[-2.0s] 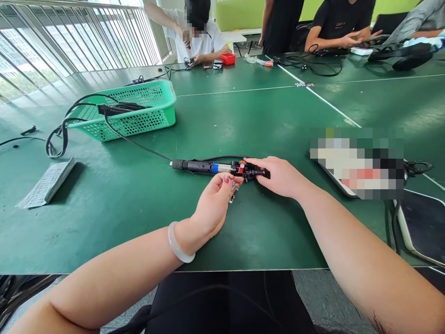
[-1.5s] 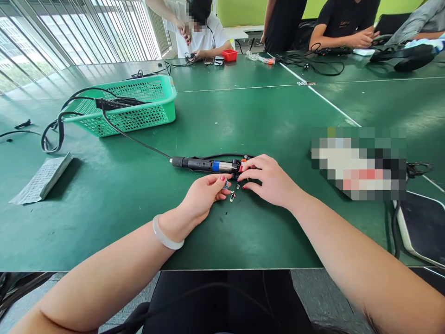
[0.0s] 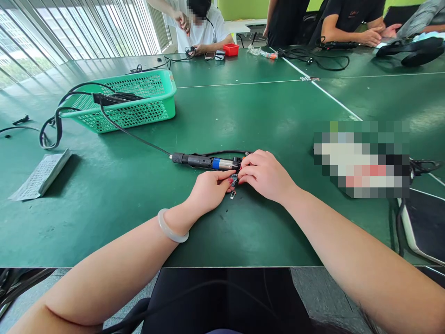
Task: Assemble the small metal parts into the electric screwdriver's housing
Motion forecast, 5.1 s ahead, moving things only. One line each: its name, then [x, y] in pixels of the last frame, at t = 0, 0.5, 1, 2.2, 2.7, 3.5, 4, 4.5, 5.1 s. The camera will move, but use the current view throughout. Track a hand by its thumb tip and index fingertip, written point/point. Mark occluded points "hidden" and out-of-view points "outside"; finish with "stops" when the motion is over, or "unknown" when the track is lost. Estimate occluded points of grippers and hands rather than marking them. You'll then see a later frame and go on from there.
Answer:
left hand: [231, 180]/[237, 172] [232, 180]/[239, 171] [233, 181]/[240, 173] [234, 179]/[240, 173] [235, 182]/[240, 173] [233, 178]/[238, 170] [237, 182]/[240, 173] [240, 187]/[239, 174] [242, 186]/[240, 172]
right hand: [238, 175]/[239, 180] [238, 175]/[239, 180] [239, 175]/[242, 179] [239, 175]/[239, 175] [239, 175]/[238, 176] [246, 170]/[245, 175] [240, 178]/[237, 184] stops

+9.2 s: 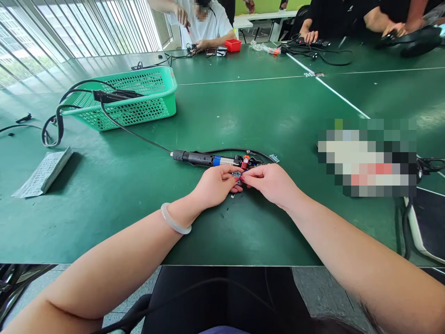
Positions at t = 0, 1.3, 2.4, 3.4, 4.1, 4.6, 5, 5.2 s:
right hand: [241, 177]/[239, 184] [239, 176]/[243, 180] [239, 176]/[242, 181] [240, 189]/[232, 190] [243, 186]/[240, 193] [245, 183]/[242, 190] [244, 187]/[242, 193] [244, 184]/[241, 189]

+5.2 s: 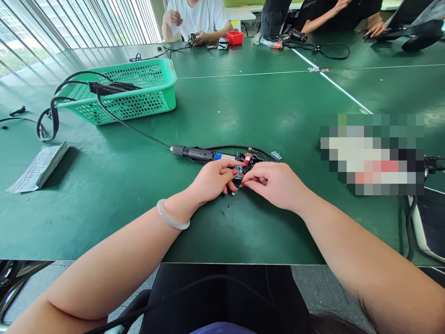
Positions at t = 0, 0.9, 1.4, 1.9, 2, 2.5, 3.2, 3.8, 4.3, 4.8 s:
small metal contact clip: [234, 193] [234, 193] [234, 193] [234, 193] [234, 193] hidden hidden [235, 195] [240, 199] [242, 202]
left hand: [235, 172]/[244, 167] [237, 172]/[246, 168] [233, 171]/[240, 170] [239, 176]/[248, 176] [239, 176]/[248, 176] [241, 177]/[247, 180] [239, 174]/[246, 176] [235, 171]/[241, 173] stops
right hand: [246, 181]/[243, 185] [252, 166]/[242, 168] [245, 183]/[244, 187] [252, 174]/[245, 181] [250, 173]/[244, 182] [247, 172]/[239, 180] [248, 175]/[244, 176] [241, 192]/[237, 194] [242, 191]/[243, 198] [245, 198]/[239, 201]

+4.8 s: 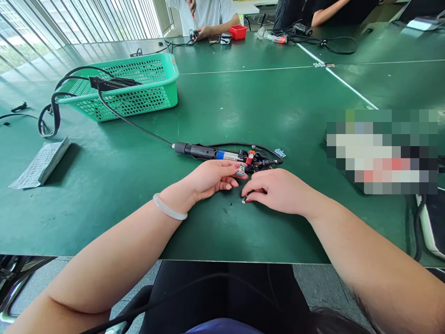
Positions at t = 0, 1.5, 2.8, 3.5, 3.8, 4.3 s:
small metal contact clip: [245, 199] [245, 171] stops
left hand: [238, 169]/[245, 170] [247, 176]/[252, 173] stops
right hand: [247, 196]/[242, 198] [245, 169]/[245, 173] [250, 172]/[244, 168] [250, 173]/[246, 174] stops

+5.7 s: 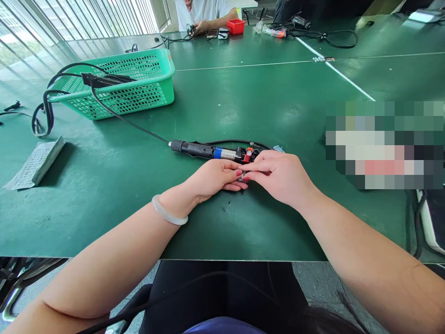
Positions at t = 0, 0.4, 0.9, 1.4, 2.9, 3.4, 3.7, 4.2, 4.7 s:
right hand: [247, 171]/[238, 170] [247, 171]/[237, 168] [248, 170]/[238, 166] [255, 173]/[251, 175] [245, 179]/[239, 184] [247, 177]/[241, 180] [246, 176]/[241, 180] [244, 180]/[248, 174] [250, 179]/[250, 174]

